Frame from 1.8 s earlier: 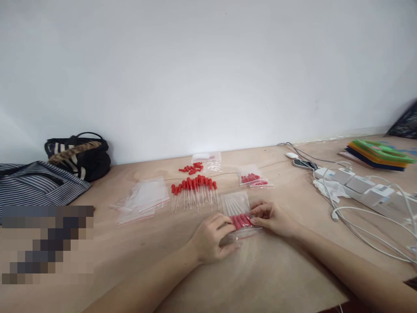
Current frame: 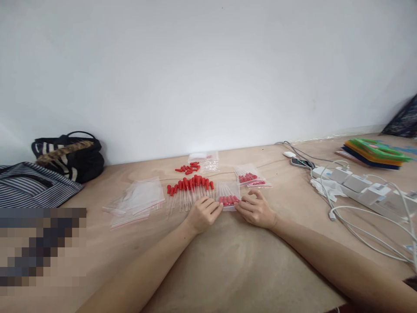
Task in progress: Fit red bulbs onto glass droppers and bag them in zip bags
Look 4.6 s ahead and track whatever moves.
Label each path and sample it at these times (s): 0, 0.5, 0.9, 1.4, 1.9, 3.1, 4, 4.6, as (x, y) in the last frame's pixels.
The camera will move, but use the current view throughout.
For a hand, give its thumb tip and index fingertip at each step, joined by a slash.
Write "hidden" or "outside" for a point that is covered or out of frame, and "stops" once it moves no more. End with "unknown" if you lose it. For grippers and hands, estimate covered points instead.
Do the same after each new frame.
clear zip bag of red-bulb droppers: (228, 196) (227, 194) (225, 194) (226, 193) (226, 193) (247, 171) stops
glass dropper with red bulb: (213, 191) (213, 191) (213, 191) (213, 191) (213, 191) (213, 191) (211, 196) (229, 196)
left hand: (221, 207)/(222, 208) (222, 207)/(223, 207) (217, 206)/(221, 206) (221, 205)/(224, 205) (223, 205)/(227, 205) (190, 224)/(197, 221) (136, 203)/(133, 202) (123, 211)/(133, 205)
right hand: (238, 206)/(236, 208) (231, 205)/(229, 206) (236, 203)/(233, 205) (232, 203)/(231, 205) (234, 202)/(231, 203) (259, 176)/(254, 175) (212, 188)/(215, 186) (225, 188)/(223, 183)

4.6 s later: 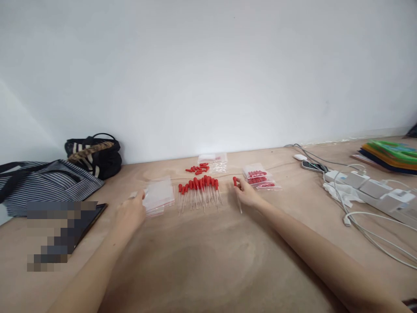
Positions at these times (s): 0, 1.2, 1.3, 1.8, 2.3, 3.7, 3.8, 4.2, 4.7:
clear zip bag: (136, 198) (186, 234) (186, 235) (186, 235) (199, 232) (209, 231) stops
glass dropper with red bulb: (238, 195) (237, 208) (237, 212) (235, 216) (222, 231) (210, 233) stops
glass dropper with red bulb: hidden hidden hidden hidden hidden (218, 194) (218, 194) (217, 195) (249, 206)
left hand: (140, 205)/(147, 200) (217, 260)/(213, 212) (218, 257)/(213, 209) (220, 257)/(213, 210) (235, 259)/(225, 209) (203, 241)/(207, 225) (202, 242)/(205, 225) (197, 249)/(205, 230) (200, 244)/(207, 228)
right hand: (234, 188)/(232, 183) (245, 212)/(244, 213) (244, 216)/(242, 216) (243, 218)/(243, 220) (228, 237)/(226, 229) (224, 186)/(225, 187) (217, 183)/(219, 182) (215, 183)/(217, 185) (260, 190)/(258, 191)

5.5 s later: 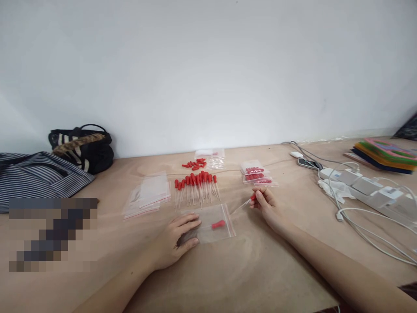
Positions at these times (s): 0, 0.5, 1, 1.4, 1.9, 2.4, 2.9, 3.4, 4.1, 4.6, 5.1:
glass dropper with red bulb: (209, 227) (209, 227) (206, 224) (203, 220) (204, 222) (204, 223) (205, 223) (204, 223) (203, 219) stops
glass dropper with red bulb: (243, 205) (236, 211) (213, 220) (207, 223) stops
glass dropper with red bulb: hidden hidden hidden (217, 187) (216, 187) (235, 192) (236, 209) (215, 225) (209, 228) stops
left hand: (196, 239)/(203, 223) (196, 238)/(202, 222) (196, 239)/(202, 217) (195, 239)/(200, 216) (193, 242)/(193, 212) (191, 243)/(192, 210) (192, 241)/(193, 210) stops
right hand: (257, 191)/(254, 191) (251, 201)/(249, 201) (225, 215)/(224, 213) (217, 217)/(219, 216) (213, 178)/(214, 176) (237, 172)/(238, 174) (245, 190)/(248, 193) (231, 223)/(231, 221) (212, 181)/(215, 182) (209, 177)/(211, 178) (208, 177)/(209, 177)

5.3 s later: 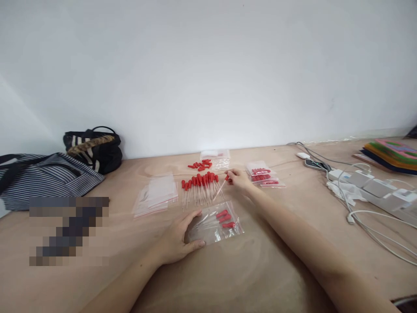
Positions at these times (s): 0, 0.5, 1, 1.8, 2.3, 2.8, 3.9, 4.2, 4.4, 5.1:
glass dropper with red bulb: (221, 187) (248, 205) (229, 220) (216, 223) hidden hidden hidden hidden hidden hidden
glass dropper with red bulb: hidden hidden hidden (220, 186) (220, 186) hidden (237, 223) (225, 226) (221, 228) (217, 229)
right hand: (226, 171)/(226, 174) (261, 190)/(258, 192) (240, 219)/(238, 212) (228, 221)/(235, 226) (223, 187)/(227, 187) unknown

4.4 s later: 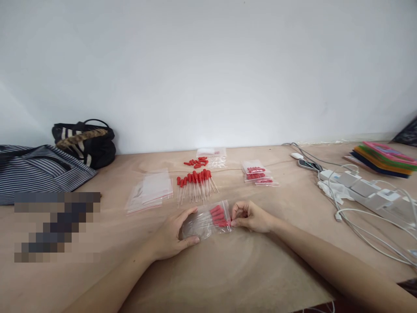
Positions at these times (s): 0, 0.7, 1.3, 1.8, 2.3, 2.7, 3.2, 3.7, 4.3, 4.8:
glass dropper with red bulb: hidden (213, 182) (213, 182) (230, 188) (235, 196) (246, 200) (242, 206) (228, 219) (217, 224) (212, 221)
right hand: (230, 225)/(235, 220) (226, 228)/(232, 222) (214, 187)/(216, 181) (233, 195)/(233, 185) (229, 200)/(230, 191) (246, 186)/(245, 183) (246, 195)/(249, 196) (232, 222)/(233, 218) (227, 224)/(228, 222) (224, 223)/(227, 223)

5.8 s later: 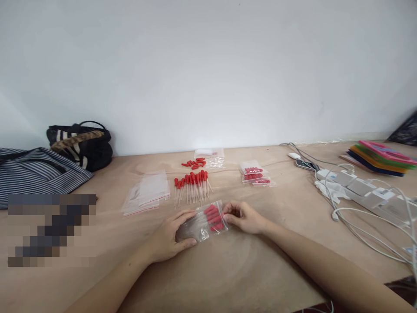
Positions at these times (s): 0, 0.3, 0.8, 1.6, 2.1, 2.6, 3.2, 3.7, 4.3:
clear zip bag: (203, 223) (203, 224) (205, 226) (239, 207) (240, 206) (231, 192) stops
glass dropper with red bulb: (210, 220) (236, 198) (213, 182) (218, 180) stops
left hand: (195, 240)/(198, 214) (194, 241)/(197, 215) (198, 243)/(208, 226) (229, 203)/(239, 202) (229, 222)/(229, 216) (226, 203)/(224, 203) (223, 198)/(219, 202) (222, 198)/(223, 199) (225, 198)/(228, 198)
right hand: (224, 218)/(226, 217) (244, 182)/(243, 184) (211, 171)/(211, 173) (248, 202)/(244, 201) (251, 230)/(242, 208) (244, 204)/(238, 202) (246, 197)/(243, 201) (244, 197)/(242, 201) (241, 198)/(239, 200)

